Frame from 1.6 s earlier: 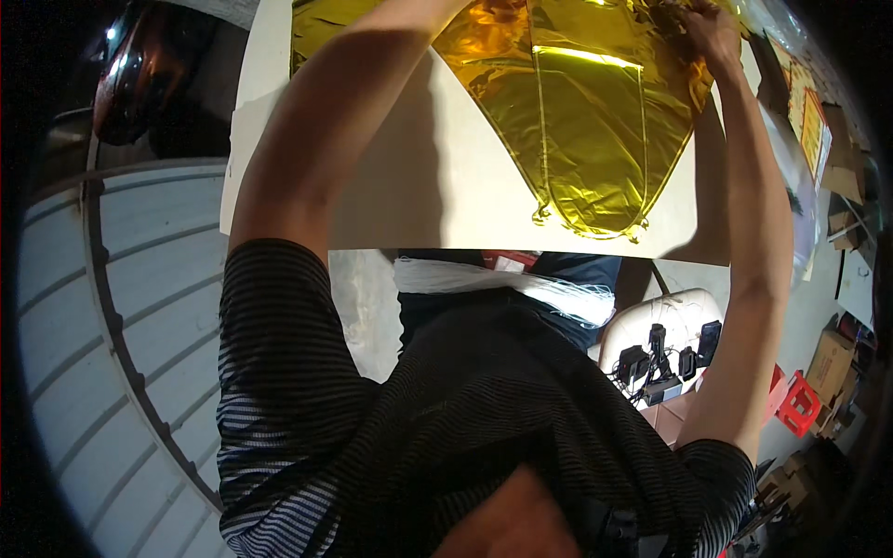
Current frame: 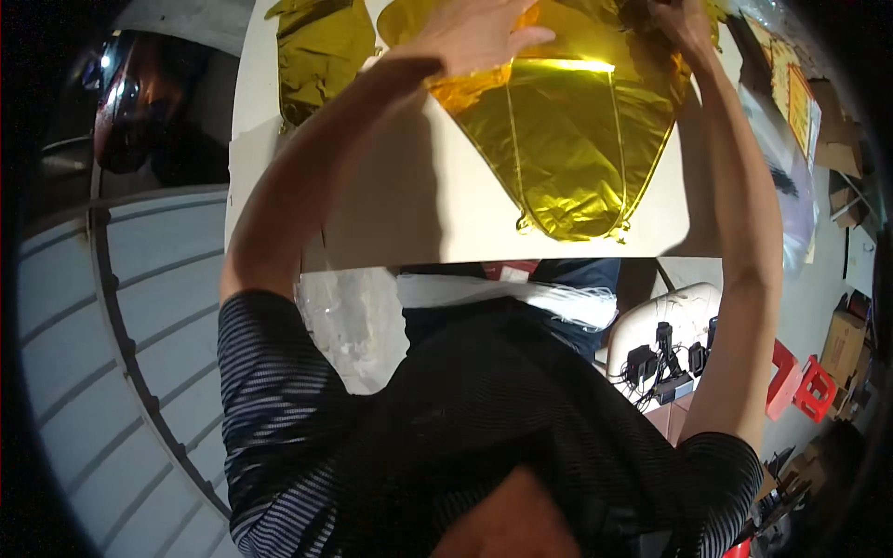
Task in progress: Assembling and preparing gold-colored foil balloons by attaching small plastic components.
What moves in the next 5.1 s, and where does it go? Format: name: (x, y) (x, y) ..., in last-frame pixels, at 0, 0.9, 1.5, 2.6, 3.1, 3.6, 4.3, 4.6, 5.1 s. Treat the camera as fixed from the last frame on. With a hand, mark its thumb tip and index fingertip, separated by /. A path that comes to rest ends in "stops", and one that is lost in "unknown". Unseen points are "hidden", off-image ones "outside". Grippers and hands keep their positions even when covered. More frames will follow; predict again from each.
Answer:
gold foil balloon with long lobes: hidden outside outside (707, 18) hidden hidden outside hidden (610, 17)
left hand: (551, 29)/outside (535, 11)/outside (608, 9)/outside outside outside outside unknown

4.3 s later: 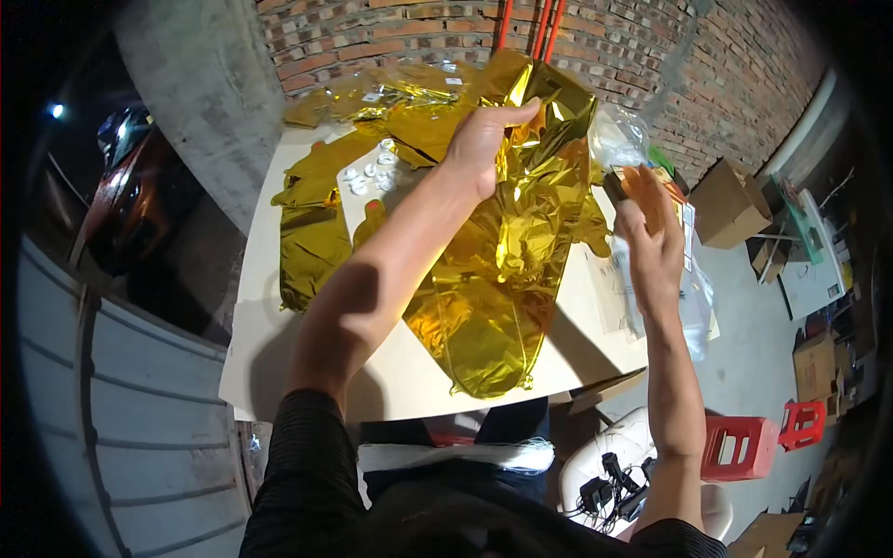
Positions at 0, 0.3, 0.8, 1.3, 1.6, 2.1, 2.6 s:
gold foil balloon with long lobes: (541, 165) (524, 162) (499, 229) (498, 259) (605, 244) (506, 278) (504, 290)
left hand: (536, 104)/(548, 114) (490, 81)/(499, 80) (438, 132)/(438, 129) (452, 157)/(447, 118) (507, 72)/(529, 42) (475, 172)/(477, 163) (480, 171)/(477, 163)
right hand: (615, 203)/(626, 176) (555, 237)/(553, 245) (545, 294)/(555, 303) (549, 331)/(559, 349) (609, 345)/(609, 330) (524, 371)/(532, 355) (524, 374)/(540, 364)

